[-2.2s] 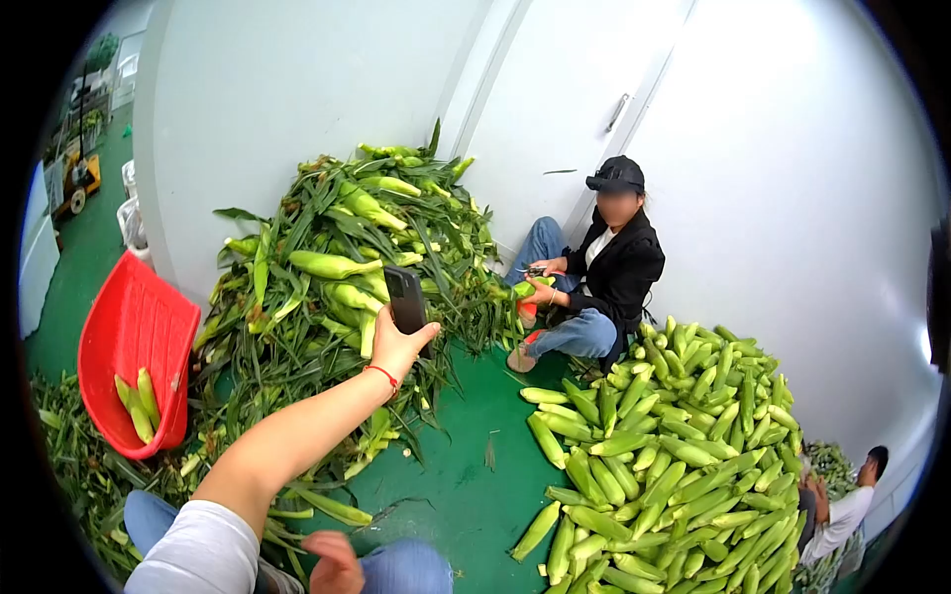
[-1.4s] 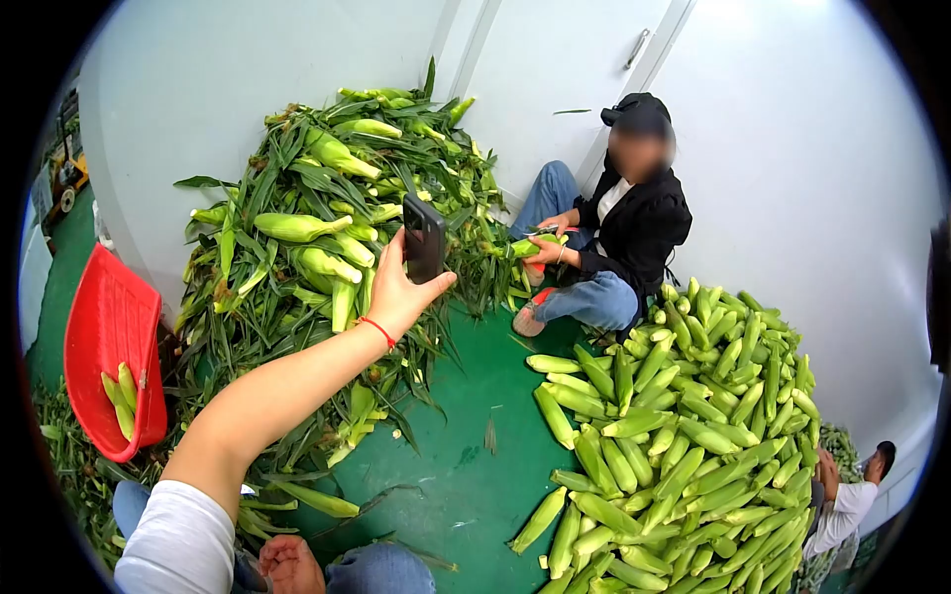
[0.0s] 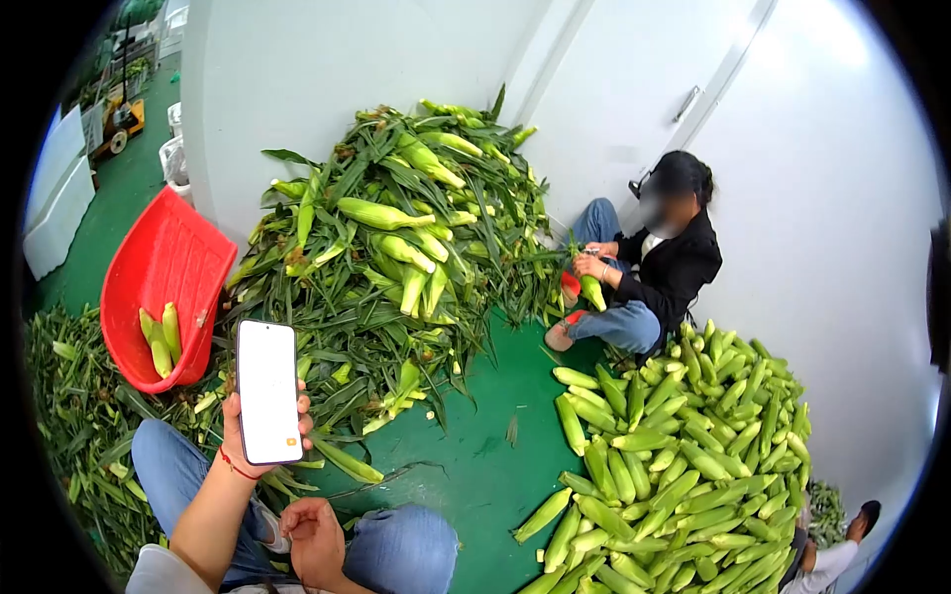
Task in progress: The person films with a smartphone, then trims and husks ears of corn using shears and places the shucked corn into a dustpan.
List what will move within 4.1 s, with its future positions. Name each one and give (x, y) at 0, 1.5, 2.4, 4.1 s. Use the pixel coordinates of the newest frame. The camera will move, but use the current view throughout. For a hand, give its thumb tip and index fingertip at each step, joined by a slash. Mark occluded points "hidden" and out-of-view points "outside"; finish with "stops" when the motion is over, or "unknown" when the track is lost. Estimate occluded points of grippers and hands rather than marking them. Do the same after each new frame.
red and grey shears: hidden (224, 485) (224, 485) (256, 434)
left hand: (229, 392)/(297, 384) (134, 568)/(138, 561) (152, 563)/(152, 537) (259, 463)/(251, 418)
right hand: (331, 503)/(294, 506) (297, 531)/(282, 540) (340, 483)/(307, 487) outside

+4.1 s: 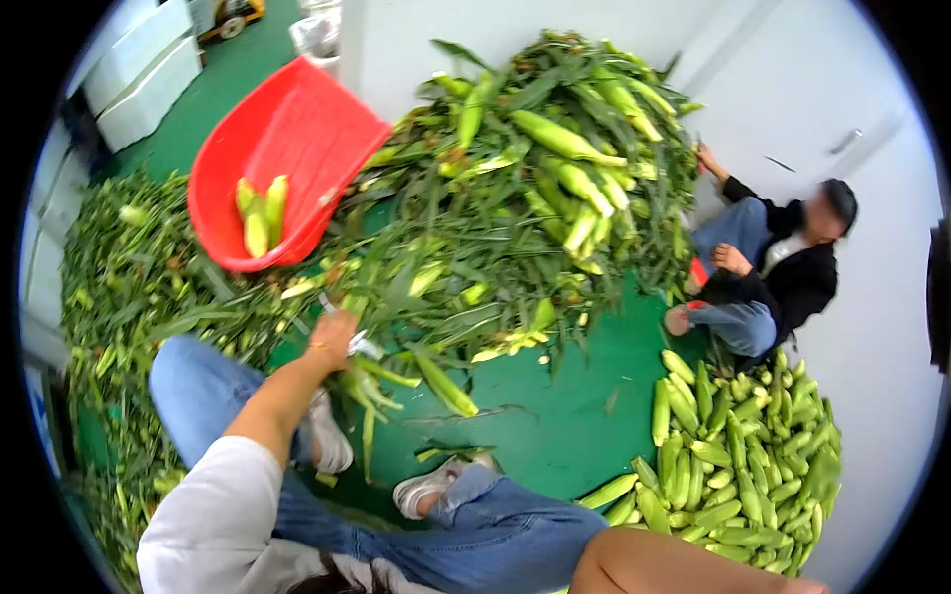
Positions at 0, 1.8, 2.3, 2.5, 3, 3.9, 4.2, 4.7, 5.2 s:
red and grey shears: (351, 336) (219, 403) (258, 395) (281, 392) (352, 317) (383, 300) (411, 363) (408, 346) (410, 333)
ear of corn: hidden hidden hidden hidden (540, 188) (498, 303) (508, 317) (480, 322) (460, 315)
left hand: (347, 369)/(353, 319) (222, 410)/(215, 382) (259, 412)/(254, 390) (285, 408)/(277, 384) (365, 328)/(359, 305) (403, 294)/(400, 278) (418, 354)/(428, 358) (420, 318)/(426, 324) (410, 348)/(421, 317)

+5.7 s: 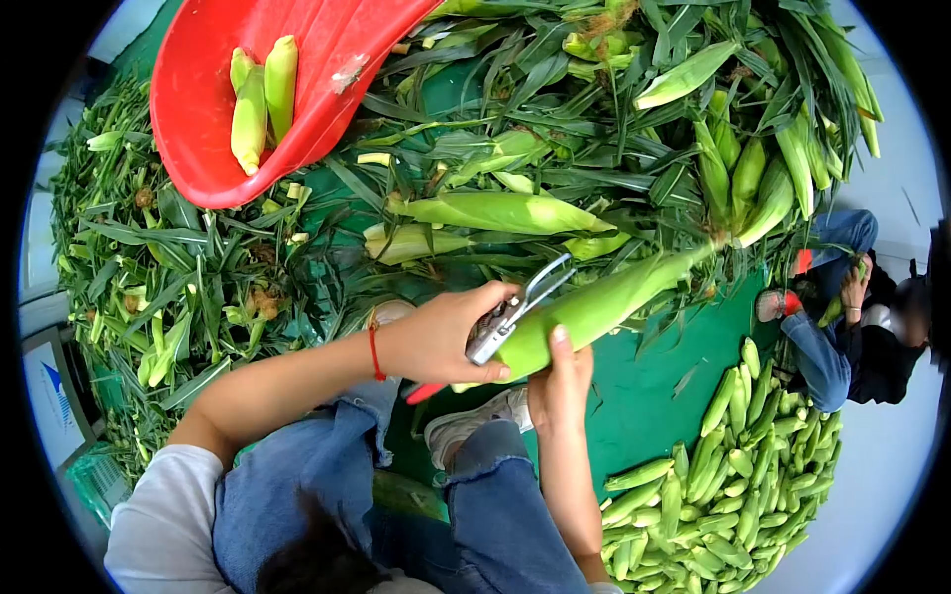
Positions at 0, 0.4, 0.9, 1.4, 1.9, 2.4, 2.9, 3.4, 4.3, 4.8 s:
red and grey shears: (495, 330) (486, 381) (477, 362) (484, 331) (461, 297) (495, 292) (542, 286) (474, 264) (209, 173) (224, 156)
ear of corn: (582, 315) (649, 361) (625, 337) (552, 335) (532, 351) (552, 332) (553, 325) (504, 343) (216, 102) (289, 79)
left hand: (501, 366)/(510, 292) (510, 388)/(516, 365) (488, 387)/(504, 345) (468, 361)/(509, 294) (485, 322)/(485, 270) (523, 309)/(528, 267) (538, 321)/(546, 253) (488, 268)/(515, 233) (184, 98)/(225, 80) (226, 133)/(257, 92)
right hand: (573, 332)/(572, 309) (644, 354)/(644, 328) (614, 356)/(613, 324) (554, 384)/(569, 344) (527, 389)/(553, 345) (526, 359)/(565, 350) (531, 336)/(549, 334) (613, 325)/(596, 331) (507, 308)/(518, 275) (519, 230)/(526, 203)

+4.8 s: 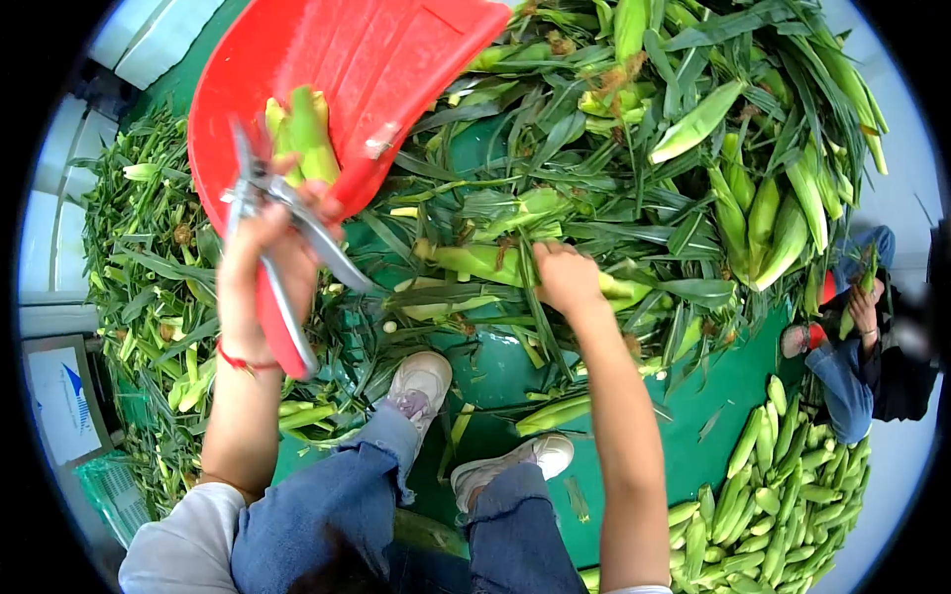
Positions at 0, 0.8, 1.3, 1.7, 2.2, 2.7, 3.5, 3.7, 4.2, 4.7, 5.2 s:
red and grey shears: (270, 223) (485, 359) (501, 397) (501, 420) (479, 307) (510, 409) (512, 380) (412, 339) (268, 204) (479, 365) (471, 310)
ear of corn: (520, 269) (566, 356) (599, 367) (614, 350) (629, 364) (648, 360) (606, 359) (493, 296) (290, 158) (298, 159) (298, 159)
ear of corn: (627, 291) (627, 291) (627, 291) (627, 291) (627, 291) (627, 291) (627, 291) (627, 291) (604, 290) (537, 361) (616, 352)
left hand: (273, 206)/(297, 162) (481, 392)/(505, 327) (498, 432)/(534, 360) (506, 449)/(538, 376) (496, 307)/(507, 276) (533, 402)/(548, 383) (534, 423)/(535, 356) (444, 379)/(448, 300) (247, 178)/(284, 161) (514, 376)/(512, 341) (510, 338)/(503, 287)
right hand: (545, 286)/(551, 260) (596, 419)/(620, 366) (639, 383)/(581, 363) (603, 362)/(612, 347) (662, 377)/(632, 339) (647, 370)/(664, 346) (595, 365)/(593, 345) (580, 364)/(549, 342) (616, 307)/(611, 273) (497, 447)/(494, 406) (658, 349)/(634, 318)

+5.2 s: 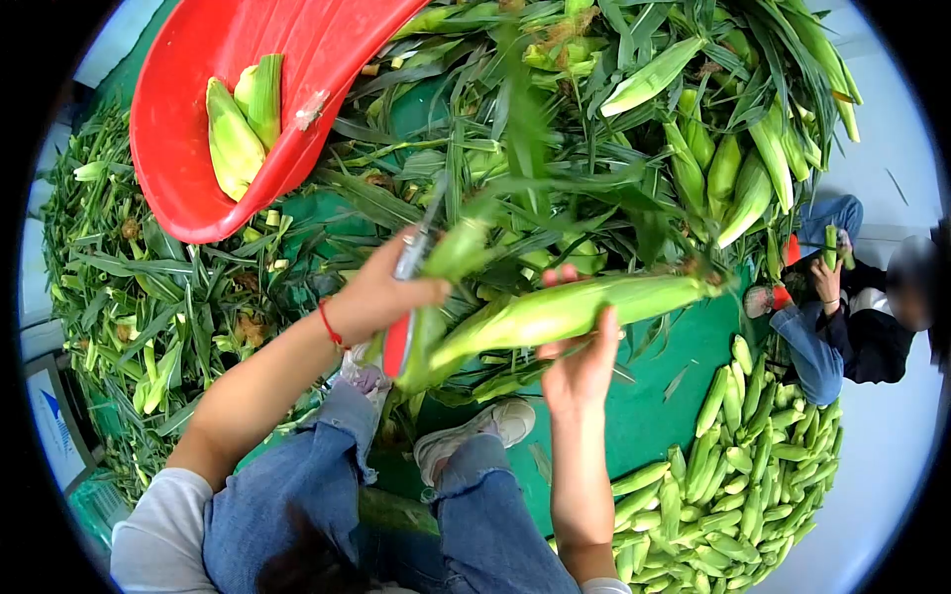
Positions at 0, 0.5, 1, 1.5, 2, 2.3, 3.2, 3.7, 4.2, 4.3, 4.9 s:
red and grey shears: (409, 275) (460, 368) (435, 329) (424, 310) (457, 348) (451, 257) (415, 270) (444, 276) (445, 264) (430, 267) (453, 305)
ear of corn: (565, 312) (599, 324) (569, 318) (522, 271) (528, 292) (492, 314) (485, 342) (483, 312) (482, 313) (484, 317) (509, 325)
left hand: (451, 302)/(443, 249) (480, 376)/(489, 342) (457, 296)/(457, 292) (456, 345)/(459, 286) (469, 392)/(476, 297) (449, 294)/(460, 224) (444, 306)/(448, 245) (466, 309)/(468, 260) (462, 305)/(468, 251) (462, 301)/(466, 241) (470, 359)/(471, 270)
right hand: (611, 307)/(584, 276) (613, 316)/(615, 294) (555, 317)/(577, 299) (515, 338)/(525, 313) (552, 294)/(529, 279) (503, 333)/(496, 316) (488, 377)/(510, 332) (475, 321)/(497, 318) (501, 318)/(506, 320) (525, 320)/(524, 320) (583, 307)/(575, 303)

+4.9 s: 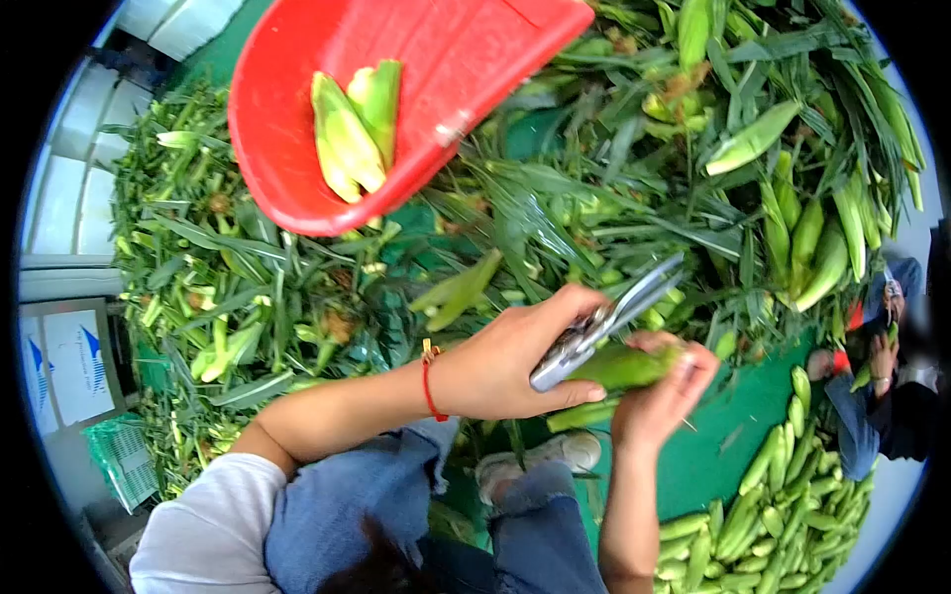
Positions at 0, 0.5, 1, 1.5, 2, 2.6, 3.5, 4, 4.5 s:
red and grey shears: (582, 342) (325, 218) (456, 253) (526, 358) (507, 251) (557, 421) (487, 320) (550, 363) (560, 390)
ear of corn: (624, 365) (336, 150) (349, 120) stops
ear of corn: (537, 386) (537, 386) (584, 344) (616, 351) (690, 389) (703, 373) (681, 374) (607, 344) (611, 384)
left hand: (589, 393)/(603, 312) (314, 148)/(364, 139) (496, 276)/(495, 217) (562, 400)/(568, 351) (530, 317)/(525, 270) (577, 428)/(585, 393) (495, 304)/(524, 310) (540, 386)/(567, 333) (561, 417)/(594, 357)
right hand: (687, 357)/(679, 352) (590, 375)/(584, 372) (547, 362)/(582, 337) (653, 369)/(643, 340) (751, 394)/(732, 361) (738, 384)/(735, 362) (718, 367)/(683, 332) (600, 400)/(635, 363) (657, 370)/(600, 367)

